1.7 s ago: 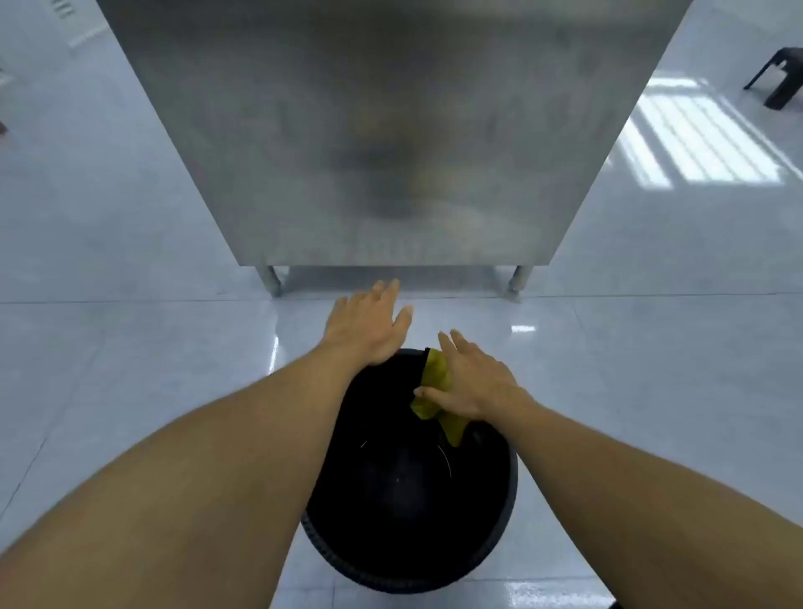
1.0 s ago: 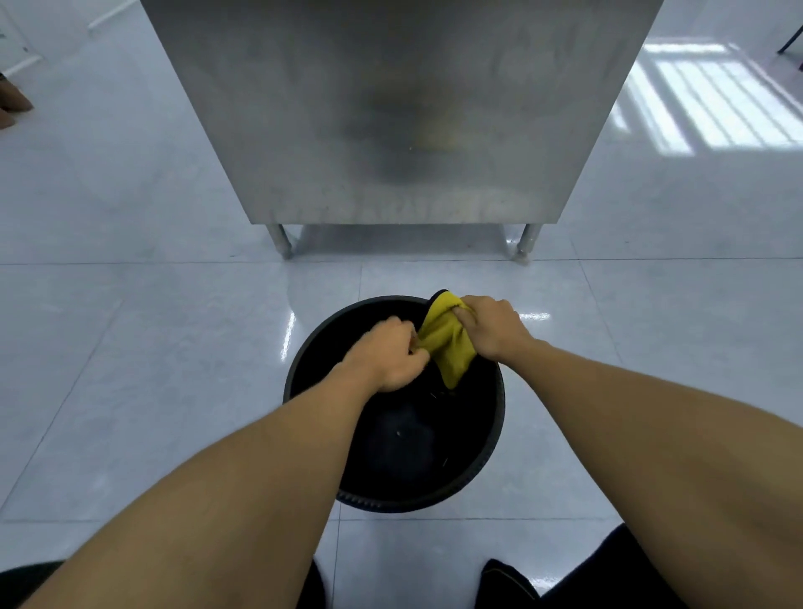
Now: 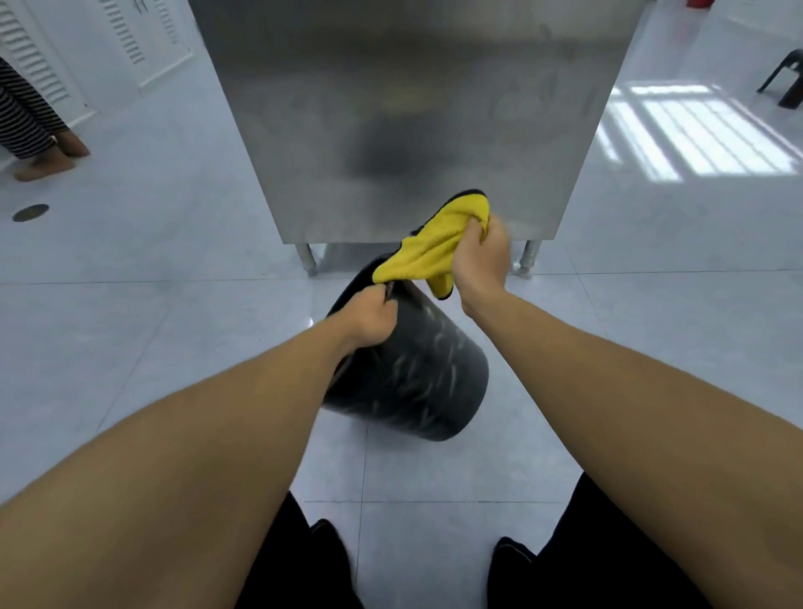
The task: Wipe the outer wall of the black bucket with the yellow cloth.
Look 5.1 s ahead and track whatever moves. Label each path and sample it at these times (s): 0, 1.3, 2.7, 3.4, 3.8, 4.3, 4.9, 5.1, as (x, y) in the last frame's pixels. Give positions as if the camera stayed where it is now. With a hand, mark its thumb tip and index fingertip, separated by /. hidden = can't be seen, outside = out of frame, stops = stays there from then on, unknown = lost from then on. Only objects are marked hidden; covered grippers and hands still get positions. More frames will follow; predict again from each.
black bucket: (408, 358) (413, 316) (421, 298) (412, 315) (413, 343) (398, 356) stops
yellow cloth: (439, 245) (420, 241) (494, 300) (449, 308) (429, 321) (424, 341) (430, 333) (423, 325)
left hand: (392, 297)/(388, 298) (388, 229)/(396, 241) (392, 213)/(384, 237) (393, 229)/(398, 247) (398, 260)/(406, 276) (407, 307)/(401, 309) (397, 300)/(395, 313) (382, 307)/(389, 319)
right hand: (480, 219)/(464, 228) (426, 236)/(413, 241) (491, 252)/(494, 263) (449, 253)/(449, 273) (424, 268)/(427, 288) (427, 291)/(424, 315) (421, 314)/(422, 321) (418, 318)/(417, 320)

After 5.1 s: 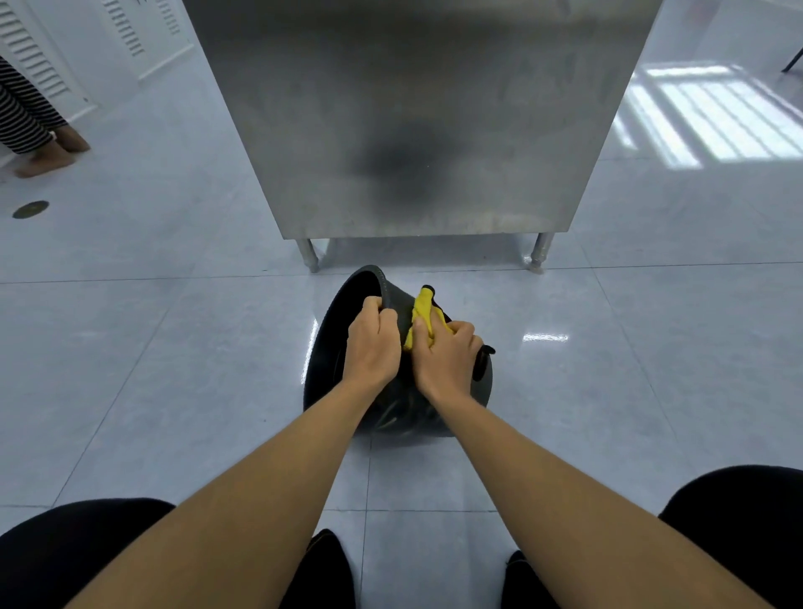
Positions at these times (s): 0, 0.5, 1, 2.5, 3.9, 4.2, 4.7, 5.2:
yellow cloth: (429, 326) (409, 315) (464, 354) (405, 325) (409, 329) (406, 332) (395, 336) (441, 343)
left hand: (385, 309)/(392, 321) (381, 290)/(394, 294) (371, 302)/(371, 305) (376, 292)/(396, 321) (369, 305)/(361, 283) (378, 310)/(368, 284) (364, 314)/(360, 304) (364, 326)/(355, 283)
right hand: (423, 319)/(422, 321) (397, 318)/(403, 300) (462, 336)/(464, 341) (393, 332)/(394, 312) (400, 331)/(401, 313) (397, 333)/(402, 312) (379, 336)/(389, 316) (432, 351)/(452, 329)

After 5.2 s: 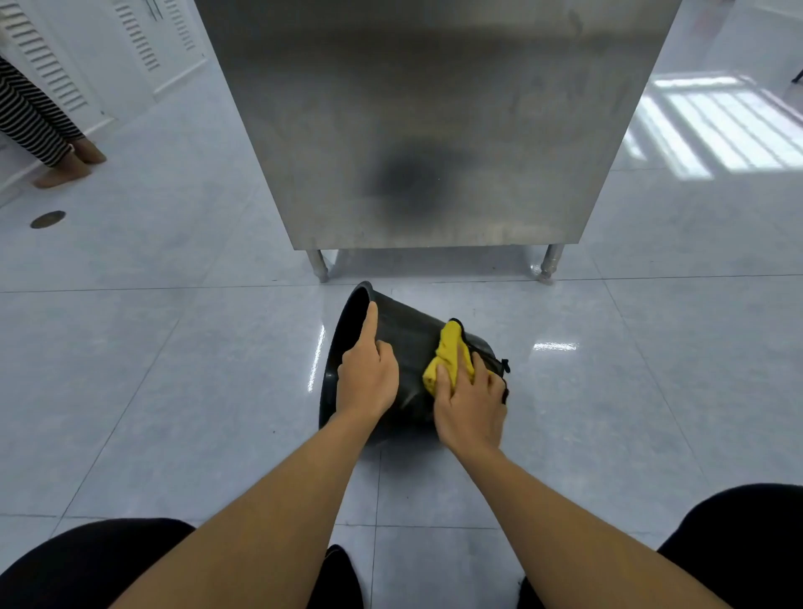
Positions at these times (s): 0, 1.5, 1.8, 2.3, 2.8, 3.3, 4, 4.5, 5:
black bucket: (409, 367) (415, 370) (418, 383) (425, 379) (420, 376) stops
yellow cloth: (454, 357) (458, 358) (426, 350) (503, 374) (487, 374) (444, 353) (433, 344) (502, 376) (432, 346)
left hand: (377, 340)/(368, 297) (388, 325)/(385, 319) (383, 318)/(387, 311) (392, 332)/(387, 323) (388, 329)/(386, 331) (388, 331)/(380, 302) (392, 333)/(383, 300) (397, 338)/(392, 317) (390, 333)/(378, 298)
right hand: (445, 366)/(464, 342) (447, 367)/(462, 340) (398, 357)/(406, 323) (492, 373)/(504, 359) (469, 368)/(484, 345) (421, 357)/(432, 325) (405, 355)/(420, 319) (490, 375)/(509, 359) (402, 349)/(411, 318)

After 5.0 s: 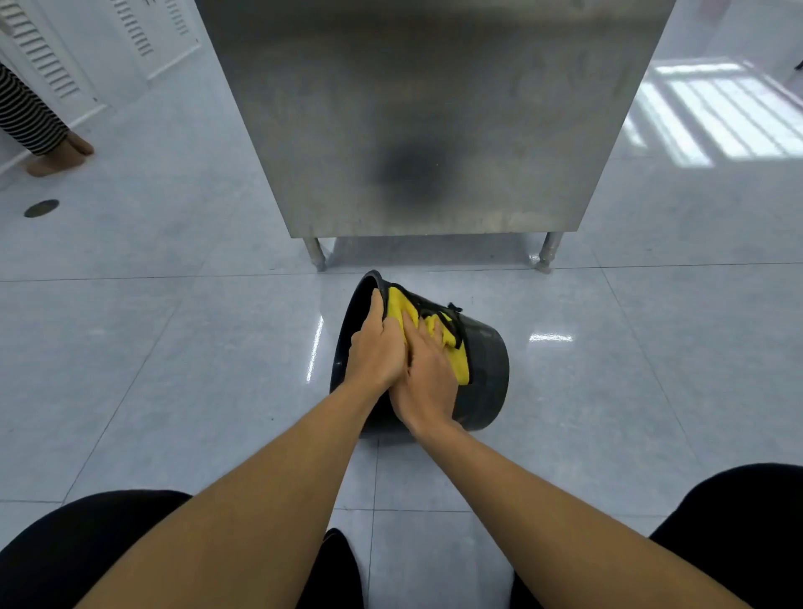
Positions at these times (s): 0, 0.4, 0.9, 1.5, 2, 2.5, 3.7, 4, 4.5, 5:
black bucket: (418, 359) (414, 377) (416, 368) (416, 353) (414, 362) (415, 360) (415, 351) stops
yellow cloth: (429, 330) (452, 340) (450, 328) (493, 360) (441, 327) (427, 325) (439, 331) (464, 341) (459, 334) (486, 354)
left hand: (387, 317)/(376, 283) (387, 321)/(376, 313) (412, 331)/(394, 304) (398, 310)/(385, 282) (388, 307)/(390, 308) (382, 297)/(387, 287) (396, 301)/(403, 284) (397, 294)/(393, 283) (398, 303)/(401, 287) (389, 299)/(379, 284)
right hand: (399, 333)/(409, 303) (434, 338)/(442, 315) (431, 327)/(440, 301) (476, 354)/(494, 335) (422, 334)/(428, 305) (390, 341)/(401, 304) (418, 345)/(425, 310) (449, 346)/(464, 323) (443, 343)/(456, 316) (466, 359)/(482, 338)

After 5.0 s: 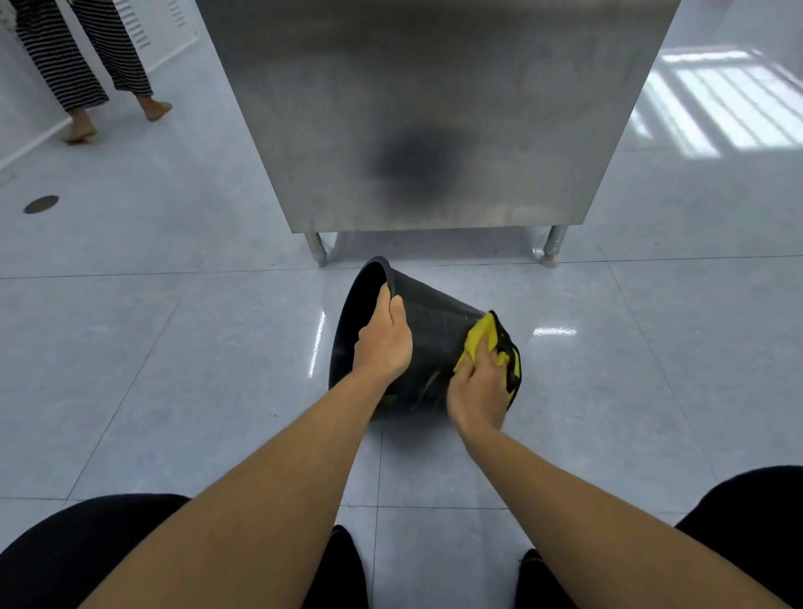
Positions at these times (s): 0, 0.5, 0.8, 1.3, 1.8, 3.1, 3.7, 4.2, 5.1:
black bucket: (419, 345) (415, 355) (412, 353) (411, 353) (415, 346) (411, 345) (408, 345) (399, 352) (402, 348)
yellow cloth: (491, 350) (438, 329) (464, 339) (440, 327) (495, 359) (436, 333) (493, 362) (454, 347) (447, 340)
left hand: (392, 295)/(382, 280) (390, 293)/(412, 307) (396, 291)/(397, 315) (391, 304)/(400, 322) (391, 290)/(385, 314) (380, 296)/(382, 309) (376, 291)/(387, 313) (361, 291)/(352, 301) (382, 290)/(384, 300)
right hand: (471, 356)/(487, 334) (420, 350)/(419, 310) (445, 347)/(458, 319) (425, 348)/(430, 310) (483, 374)/(498, 353) (414, 351)/(422, 315) (481, 381)/(495, 355) (433, 365)/(443, 333) (431, 350)/(444, 320)

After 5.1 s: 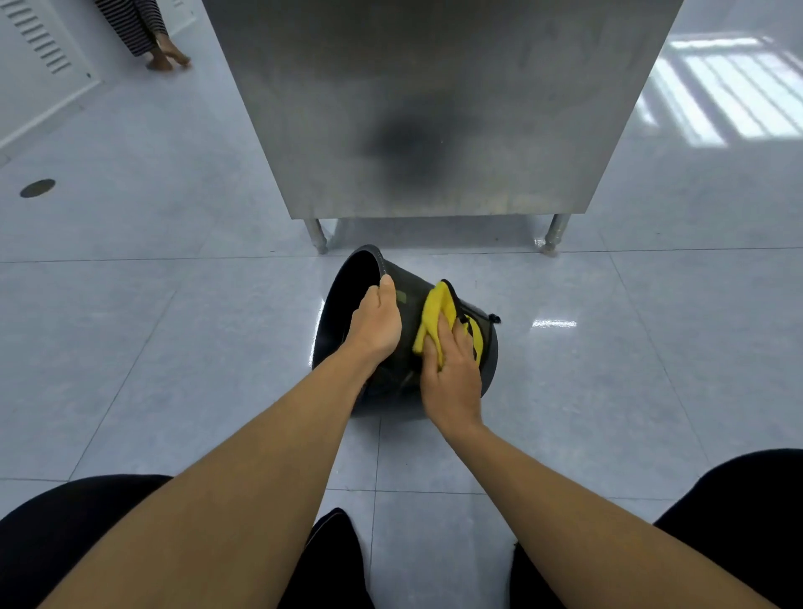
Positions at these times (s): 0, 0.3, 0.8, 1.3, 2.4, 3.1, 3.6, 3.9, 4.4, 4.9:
black bucket: (401, 334) (400, 342) (404, 337) (399, 342) (410, 355) (380, 340) (377, 333) (373, 329) (384, 344) (391, 349)
yellow cloth: (447, 326) (425, 320) (486, 341) (437, 326) (423, 318) (461, 344) (427, 311) (440, 336) (412, 320) (474, 349)
left hand: (381, 274)/(384, 286) (385, 286)/(404, 305) (382, 279)/(390, 308) (372, 283)/(385, 298) (377, 294)/(380, 308) (395, 267)/(404, 312) (402, 280)/(407, 310) (385, 275)/(401, 298) (361, 270)/(376, 296) (349, 276)/(348, 294)
right hand: (430, 337)/(444, 306) (406, 342)/(411, 307) (473, 350)/(485, 327) (417, 340)/(425, 311) (401, 338)/(404, 304) (450, 350)/(455, 330) (408, 329)/(416, 299) (424, 354)/(432, 322) (391, 341)/(397, 311) (466, 362)/(472, 340)

